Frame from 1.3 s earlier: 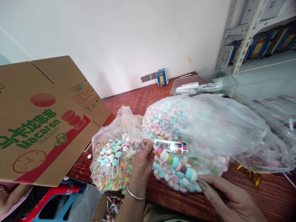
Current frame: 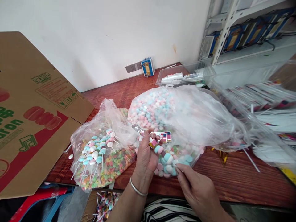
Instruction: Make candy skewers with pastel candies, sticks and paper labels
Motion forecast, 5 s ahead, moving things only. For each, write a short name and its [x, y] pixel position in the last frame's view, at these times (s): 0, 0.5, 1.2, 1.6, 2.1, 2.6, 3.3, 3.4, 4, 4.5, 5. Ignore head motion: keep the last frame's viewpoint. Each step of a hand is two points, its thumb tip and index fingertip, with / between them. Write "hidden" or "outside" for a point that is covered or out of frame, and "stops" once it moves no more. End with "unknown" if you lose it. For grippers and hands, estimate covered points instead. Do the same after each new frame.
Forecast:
pastel candy skewer: [160, 150] [162, 147] [159, 147] [161, 147] [161, 147] [160, 146] stops
clear printed candy sleeve: [145, 135] [151, 136] [149, 137] [151, 138] [153, 138] [153, 139] [153, 137] [154, 137] [153, 137] [155, 135] [156, 139]
left hand: [148, 131]/[151, 130] [150, 131]/[158, 132] [146, 128]/[151, 133] [149, 129]/[154, 134] [150, 129]/[156, 135] [151, 130]/[154, 128] [155, 132]/[161, 138] [154, 131]/[162, 135] [151, 129]/[154, 134] [159, 131]/[162, 137] [158, 130]/[160, 134]
right hand: [178, 172]/[173, 169] [177, 160]/[174, 169] [175, 160]/[173, 169] [175, 159]/[174, 169] [175, 159]/[173, 167] [175, 155]/[173, 161] [175, 160]/[172, 154] [177, 161]/[174, 155] [178, 162]/[177, 163] [172, 157]/[173, 164] [173, 161]/[170, 158]

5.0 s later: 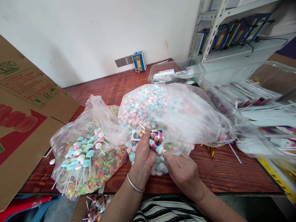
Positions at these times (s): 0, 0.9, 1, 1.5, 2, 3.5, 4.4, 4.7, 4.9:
pastel candy skewer: [153, 143] [153, 142] [153, 142] [154, 137] [154, 141] [153, 136] [156, 133] [162, 134] [157, 141]
clear printed candy sleeve: [148, 138] [151, 139] [151, 139] [152, 134] [152, 138] [152, 134] [155, 130] [161, 130] [156, 138]
left hand: [151, 129]/[152, 133] [145, 128]/[152, 133] [145, 128]/[152, 134] [160, 132]/[163, 139] [153, 130]/[159, 134] [165, 141]/[167, 139] [166, 144]/[166, 141] [168, 145]/[170, 143] [169, 154]/[171, 151]
right hand: [166, 160]/[162, 157] [165, 158]/[162, 158] [165, 156]/[164, 163] [165, 158]/[165, 165] [167, 155]/[165, 159] [168, 150]/[163, 151] [168, 147]/[165, 150] [168, 148]/[166, 151] [171, 156]/[169, 159]

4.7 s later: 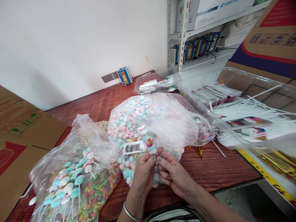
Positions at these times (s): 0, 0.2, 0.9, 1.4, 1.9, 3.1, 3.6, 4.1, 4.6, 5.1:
pastel candy skewer: [149, 143] [146, 152] [146, 148] [139, 144] [167, 154] [159, 144] [159, 143] [163, 143] [156, 153] [145, 168]
clear printed candy sleeve: [148, 140] [144, 149] [145, 145] [138, 142] [171, 152] [159, 141] [160, 140] [163, 140] [156, 153] [145, 168]
gold twist tie: hidden hidden hidden hidden [174, 161] [160, 158] [157, 154] [159, 155] hidden hidden
left hand: [156, 154]/[159, 150] [158, 163]/[160, 159] [155, 156]/[154, 155] [147, 155]/[147, 153] [154, 159]/[160, 160] [160, 155]/[161, 152] [155, 156]/[158, 154] [157, 156]/[159, 153] [136, 190]/[157, 187] [124, 188]/[148, 169]
right hand: [157, 157]/[156, 160] [159, 165]/[159, 167] [193, 150]/[193, 151] [186, 182]/[188, 184] [177, 164]/[177, 171] [162, 155]/[161, 152] [162, 156]/[159, 159] [160, 155]/[160, 159] [161, 161]/[158, 166] [148, 172]/[148, 175]

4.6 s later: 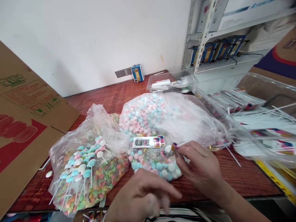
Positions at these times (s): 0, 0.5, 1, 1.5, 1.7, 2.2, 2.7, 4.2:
pastel candy skewer: [173, 148] [160, 161] [119, 199] hidden hidden hidden hidden hidden
clear printed candy sleeve: [173, 148] [160, 161] [119, 199] hidden hidden hidden hidden hidden
clear printed candy sleeve: [148, 142] [148, 142] [148, 142] [146, 142] [144, 142] [155, 148] [153, 150] [153, 150]
left hand: [156, 178]/[173, 180] [145, 173]/[165, 162] [131, 194]/[131, 192] [126, 215]/[129, 199] [155, 181]/[160, 170] [156, 143]/[154, 145] [152, 145]/[151, 147] unknown
right hand: [178, 156]/[175, 161] [163, 165]/[163, 168] [146, 164]/[143, 167] [155, 140]/[154, 139] [154, 138]/[150, 138] [167, 146]/[169, 151] [170, 148]/[173, 156] [162, 158]/[159, 154]

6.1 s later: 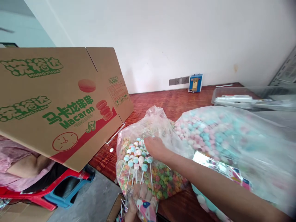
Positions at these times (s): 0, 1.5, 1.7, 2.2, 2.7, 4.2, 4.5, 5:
clear printed candy sleeve: [143, 205] [239, 176] [238, 174] [234, 175] [244, 178] [252, 182] [260, 185] [253, 181]
pastel candy skewer with orange gummy: hidden outside outside [274, 212] [275, 210] [266, 197] stops
left hand: [130, 197]/[136, 202] [251, 178]/[243, 177] [242, 171]/[240, 167] [244, 170]/[246, 172] [246, 169]/[253, 173] [248, 165]/[247, 165] [263, 174]/[268, 183] [244, 163]/[251, 169]
right hand: [147, 136]/[148, 143] outside outside outside outside outside outside outside

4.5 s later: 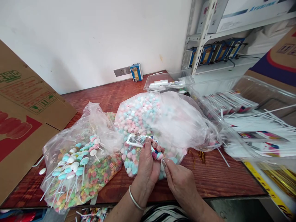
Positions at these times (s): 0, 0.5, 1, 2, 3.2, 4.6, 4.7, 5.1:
clear printed candy sleeve: [147, 145] [145, 144] [148, 139] [150, 137] [155, 140] [180, 167] [183, 165] [186, 159]
pastel candy skewer with orange gummy: [152, 150] [149, 152] [151, 142] [152, 140] [156, 142] [177, 166] [179, 164] [181, 159]
gold twist tie: hidden hidden hidden hidden hidden [207, 168] [200, 169] [173, 164]
left hand: [149, 137]/[152, 141] [140, 134]/[146, 136] [149, 137]/[156, 138] [155, 140]/[161, 139] [163, 150]/[163, 146] [160, 161]/[168, 161] [162, 162]/[171, 161] [171, 166]/[176, 160]
right hand: [166, 165]/[162, 165] [162, 168]/[161, 177] [162, 161]/[160, 161] [164, 159]/[160, 159] [167, 157]/[163, 153] [206, 170]/[206, 176] [200, 171]/[200, 179] [174, 165]/[174, 171]

